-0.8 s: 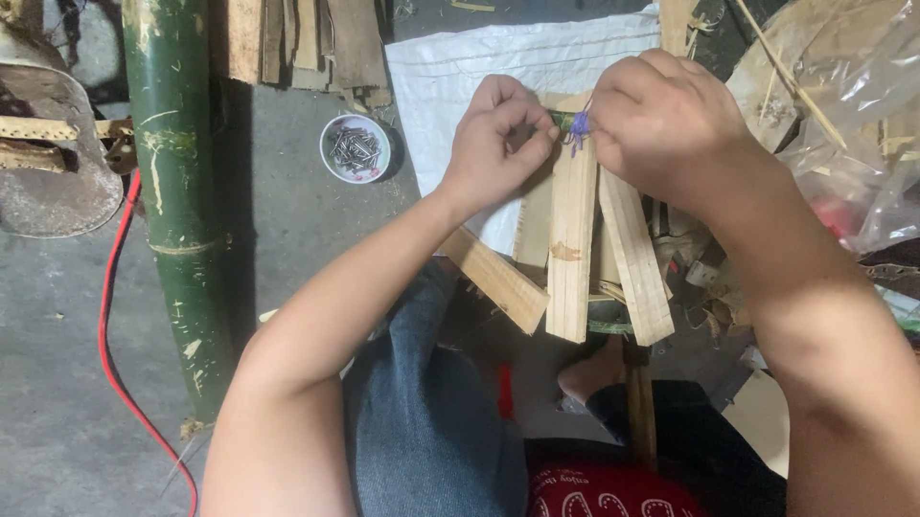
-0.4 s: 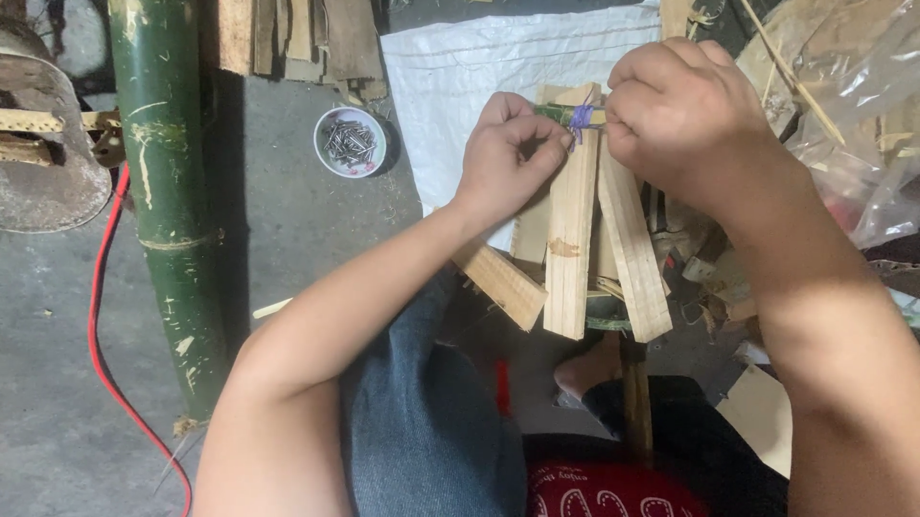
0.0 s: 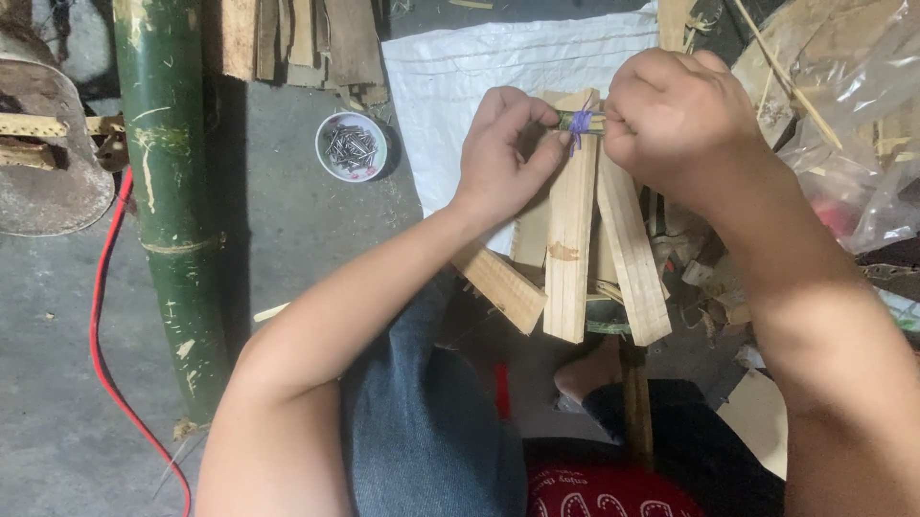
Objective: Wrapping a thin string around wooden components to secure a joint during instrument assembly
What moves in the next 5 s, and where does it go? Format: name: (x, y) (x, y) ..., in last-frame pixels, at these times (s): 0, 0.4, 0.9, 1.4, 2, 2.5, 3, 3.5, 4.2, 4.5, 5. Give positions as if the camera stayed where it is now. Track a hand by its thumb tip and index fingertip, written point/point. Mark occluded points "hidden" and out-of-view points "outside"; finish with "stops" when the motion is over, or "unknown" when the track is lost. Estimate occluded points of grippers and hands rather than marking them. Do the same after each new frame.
left hand: (563, 135)/(556, 123) (569, 129)/(571, 123) (564, 123)/(570, 116) (562, 129)/(569, 122) (575, 118)/(574, 122) (564, 114)/(567, 113) (564, 140)/(571, 110) (568, 128)/(575, 111) (573, 115)/(578, 99) (572, 121)/(577, 101) (575, 124)/(573, 126)
right hand: (629, 111)/(628, 113) (620, 111)/(624, 112) (618, 115)/(619, 114) (606, 114)/(607, 115) (625, 121)/(618, 126) (616, 117)/(608, 118) (605, 108)/(605, 102) (605, 102)/(606, 96) (627, 103)/(623, 99) (624, 104)/(625, 101) (618, 115)/(614, 120)

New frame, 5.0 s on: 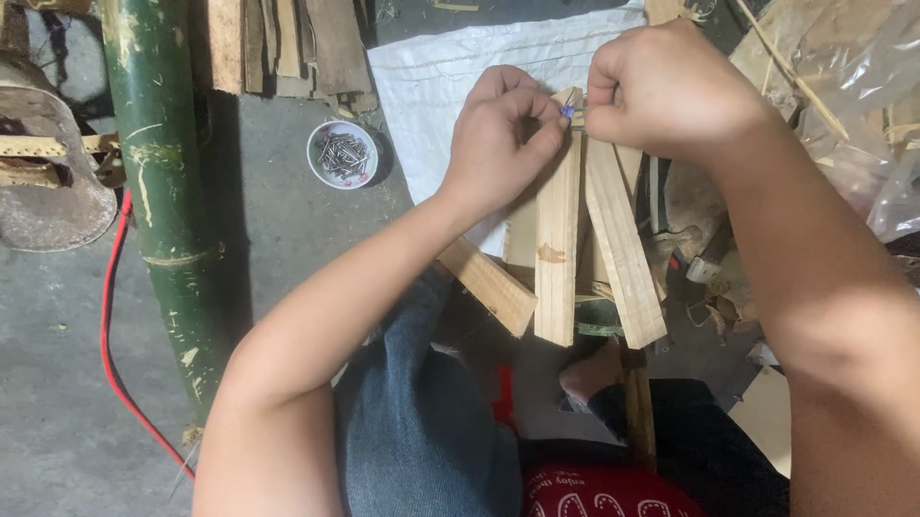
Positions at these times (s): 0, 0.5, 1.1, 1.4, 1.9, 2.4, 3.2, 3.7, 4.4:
small green bamboo piece: (575, 116) (573, 124) (563, 126) (561, 126) (560, 121) (557, 128) (549, 130) (557, 122) (550, 123)
thin purple string: (568, 112) (564, 124) (557, 126) (556, 126) (557, 115) (555, 122) stops
left hand: (559, 124)/(557, 125) (564, 114)/(558, 119) (552, 111)/(552, 131) (537, 128)/(544, 139) (546, 128)/(552, 131) (536, 125)/(539, 130) (529, 118)/(534, 118) (522, 137)/(523, 138) (541, 176)/(536, 190)
right hand: (604, 112)/(601, 117) (596, 111)/(594, 120) (583, 119)/(585, 125) (579, 121)/(583, 125) (582, 120)/(581, 123) (575, 116)/(579, 118) (557, 118)/(567, 122) (576, 145)/(563, 100) (577, 134)/(553, 109)

